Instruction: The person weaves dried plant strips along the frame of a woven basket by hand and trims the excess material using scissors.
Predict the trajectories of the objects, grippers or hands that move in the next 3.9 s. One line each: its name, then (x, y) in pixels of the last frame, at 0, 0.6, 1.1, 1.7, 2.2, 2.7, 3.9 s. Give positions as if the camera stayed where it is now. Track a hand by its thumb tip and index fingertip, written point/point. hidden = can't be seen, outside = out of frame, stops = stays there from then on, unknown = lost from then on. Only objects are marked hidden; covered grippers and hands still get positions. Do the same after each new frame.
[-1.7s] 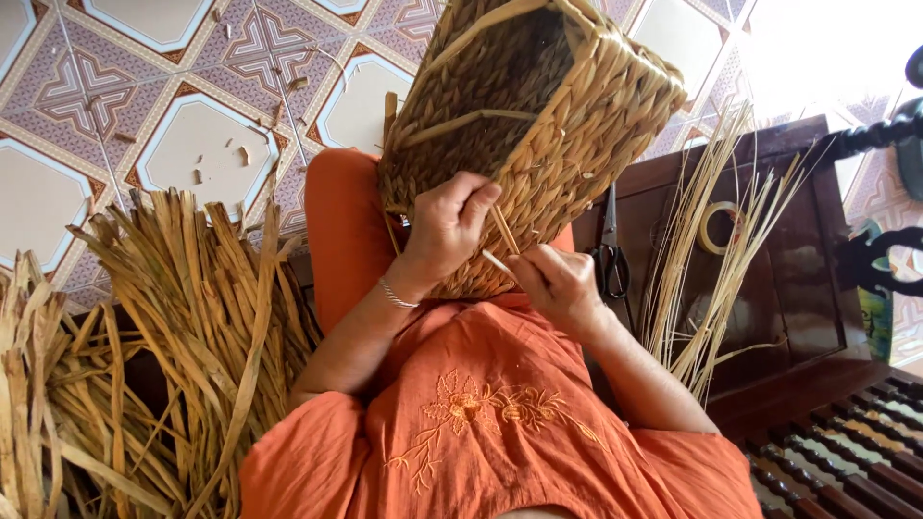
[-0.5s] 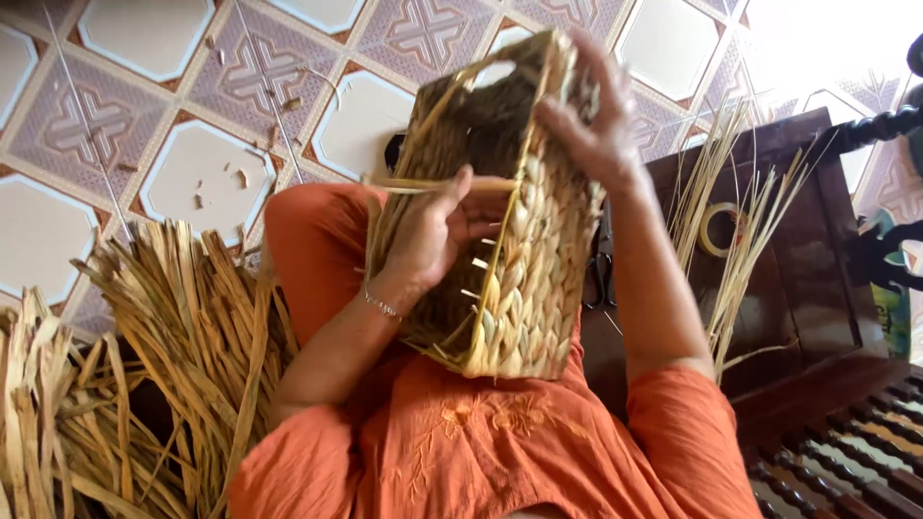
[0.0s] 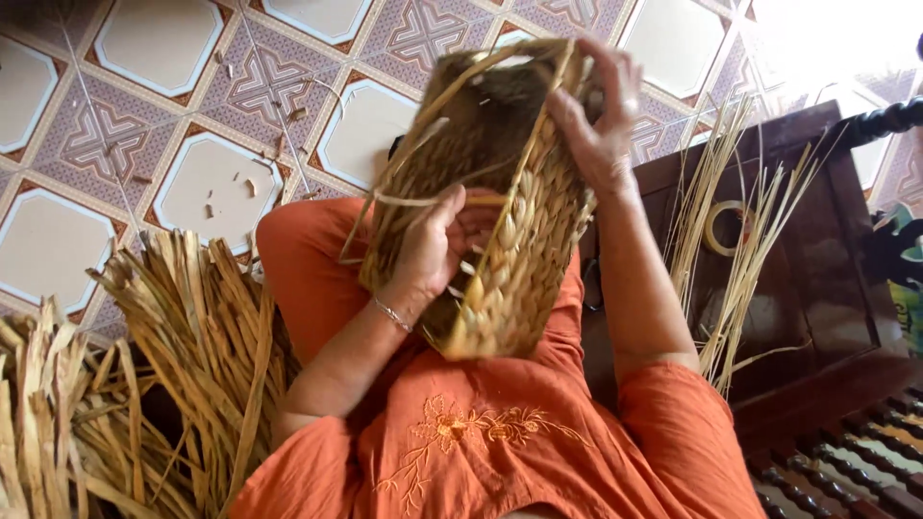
woven rectangular basket: (483, 195) (473, 180) stops
dried plant strip: (433, 199) (405, 156) (415, 156) (459, 176) (468, 186) (470, 189) (535, 276)
left hand: (456, 190)/(493, 196) (360, 133)/(359, 110) (384, 144)/(360, 119) (475, 200)/(472, 180) (487, 203)/(489, 190) (484, 201)/(487, 197) (509, 213)/(501, 192)
right hand: (551, 93)/(582, 45) (512, 187)/(531, 128) (499, 197)/(525, 134) (508, 199)/(517, 184) (511, 205)/(513, 192) (507, 208)/(513, 192) (582, 321)/(586, 333)

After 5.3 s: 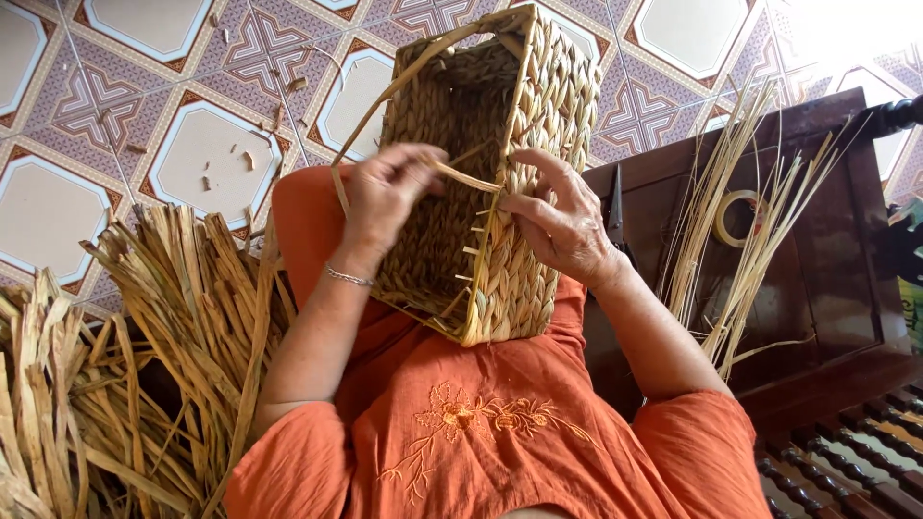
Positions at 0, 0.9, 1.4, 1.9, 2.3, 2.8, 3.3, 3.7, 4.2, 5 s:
dried plant strip: (459, 176) (467, 183) (520, 201) (549, 257) (502, 277) (429, 184) (445, 174) (469, 192) (478, 199) (478, 197)
left hand: (436, 159)/(441, 158) (486, 191)/(485, 164) (499, 218)/(481, 163) (511, 223)/(501, 193) (503, 229)/(502, 212) (457, 183)/(461, 189) (422, 157)/(416, 135) (455, 184)/(461, 174) (484, 214)/(491, 202) (497, 207)/(495, 202)
right hand: (524, 205)/(506, 201) (504, 206)/(512, 191) (572, 206)/(557, 206) (624, 279)/(628, 293) (518, 170)/(493, 158) (495, 195)/(490, 185) (528, 212)/(511, 209) (527, 210)/(509, 210) (533, 213)/(514, 209) (538, 219)/(524, 202)

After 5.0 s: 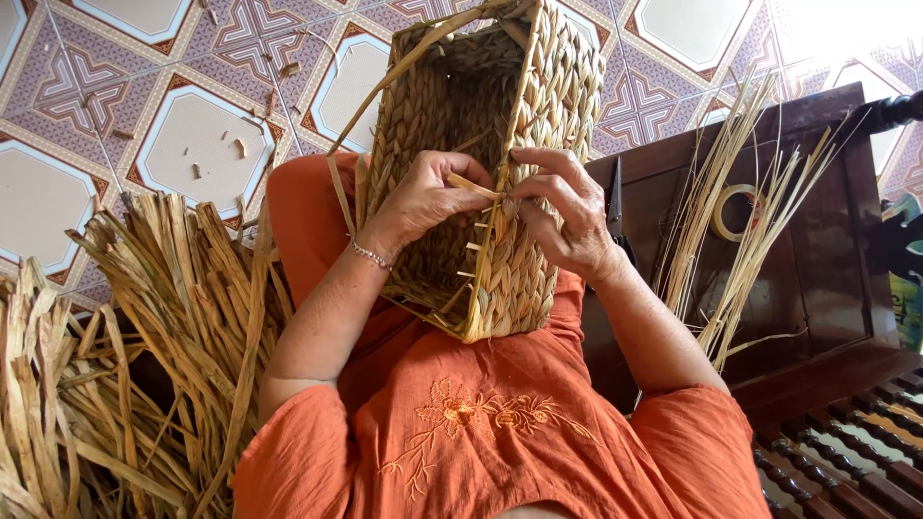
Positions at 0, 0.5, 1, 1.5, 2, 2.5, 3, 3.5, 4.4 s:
dried plant strip: (473, 187) (480, 193) (562, 248) (427, 205) (445, 178) (463, 195) (476, 204) (484, 193) (496, 210)
left hand: (493, 198)/(490, 193) (495, 208)/(494, 164) (502, 227)/(490, 191) (467, 201)/(474, 198) (407, 157)/(405, 157) (441, 197)/(441, 188) (466, 208)/(469, 187) (484, 203)/(480, 185) (487, 213)/(489, 189)
right hand: (534, 210)/(521, 193) (516, 204)/(525, 202) (623, 265)/(629, 273) (511, 183)/(496, 162) (499, 210)/(501, 178) (504, 221)/(509, 210) (499, 217)/(504, 206) (497, 219)/(506, 203) (520, 230)/(533, 226)

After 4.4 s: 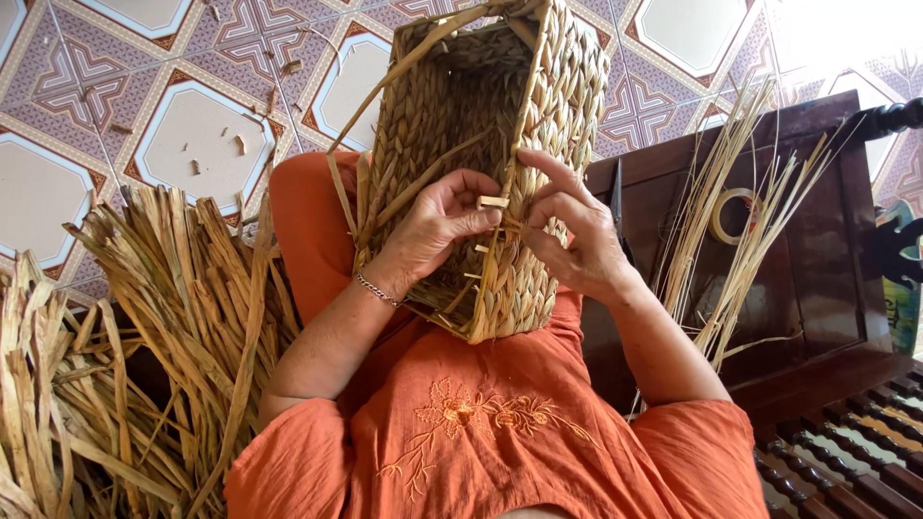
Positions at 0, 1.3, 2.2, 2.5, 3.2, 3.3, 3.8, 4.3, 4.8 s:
dried plant strip: (502, 211) (506, 232) (464, 181) (468, 191) (491, 202) (493, 203) (497, 208) (535, 237) (522, 229)
left hand: (493, 214)/(495, 189) (502, 213)/(493, 217) (445, 180)/(444, 145) (446, 185)/(455, 168) (483, 206)/(482, 193) (485, 208)/(486, 194) (488, 212)/(490, 184) (497, 227)/(494, 202) (508, 241)/(492, 214)
right hand: (526, 231)/(539, 227) (537, 226)/(536, 228) (504, 212)/(510, 177) (510, 213)/(517, 188) (503, 219)/(525, 211) (503, 221)/(524, 213) (509, 224)/(517, 217) (568, 247)/(576, 249) (547, 230)/(534, 234)

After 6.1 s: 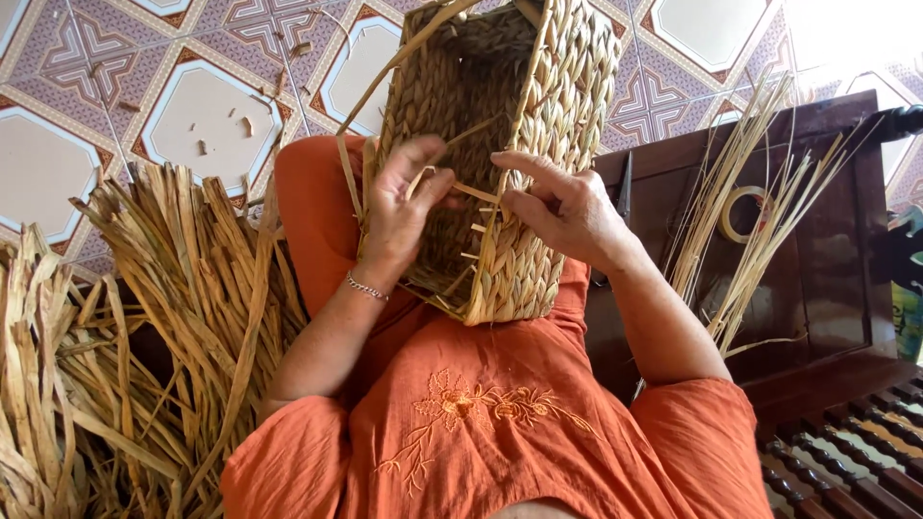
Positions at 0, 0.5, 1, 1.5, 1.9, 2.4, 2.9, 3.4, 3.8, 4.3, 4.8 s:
dried plant strip: (469, 190) (480, 194) (491, 196) (492, 199) (496, 202) (525, 225) (525, 212) (512, 227) (482, 204) stops
left hand: (448, 170)/(442, 144) (457, 184)/(459, 177) (485, 200)/(481, 183) (488, 201)/(497, 195) (492, 201)/(499, 194) (505, 205)/(497, 193) (501, 228)/(496, 213) (512, 228)/(504, 191) (472, 189)/(482, 181) (457, 200)/(465, 188) (468, 208)/(473, 202)
right hand: (511, 198)/(501, 154) (513, 205)/(504, 157) (515, 208)/(506, 154) (513, 212)/(522, 195) (514, 218)/(517, 208) (549, 236)/(552, 241) (545, 220)/(531, 223) (518, 249)/(539, 272) (514, 197)/(501, 166) (507, 212)/(497, 161) (512, 214)/(501, 160)

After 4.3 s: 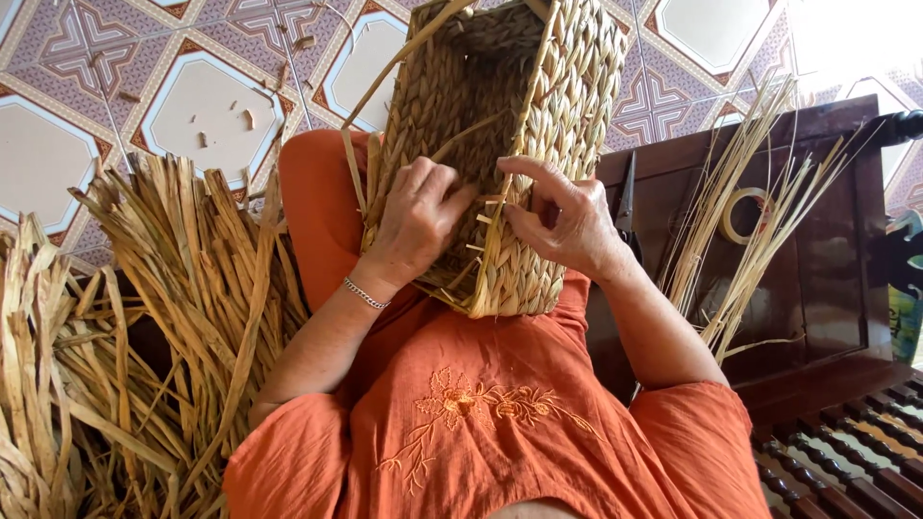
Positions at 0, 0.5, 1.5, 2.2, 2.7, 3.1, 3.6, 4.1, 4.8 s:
woven rectangular basket: (496, 147) (494, 145) (497, 146) (499, 151) (505, 147) (509, 141) (502, 137) (510, 162) (510, 157)
dried plant strip: (490, 198) (491, 198) (504, 198) (528, 240) (536, 252) (543, 245) (484, 294) (475, 313) (475, 313)
black scissors: (626, 216) (626, 216) (626, 216) (626, 216) (626, 216) (626, 216) (626, 216) (685, 225) (798, 234)
left hand: (461, 198)/(470, 185) (473, 206)/(478, 200) (493, 204)/(496, 204) (506, 230)/(500, 205) (509, 235)/(504, 222) (511, 228)/(516, 209) (469, 270)/(478, 252) (479, 289)/(463, 279) (570, 196)/(549, 196)
right hand: (513, 211)/(504, 159) (518, 213)/(508, 158) (521, 212)/(521, 214) (554, 243)/(551, 249) (604, 149)/(604, 136) (619, 107)/(656, 73) (617, 201)/(634, 166) (618, 263)/(641, 254) (700, 247)/(716, 235)

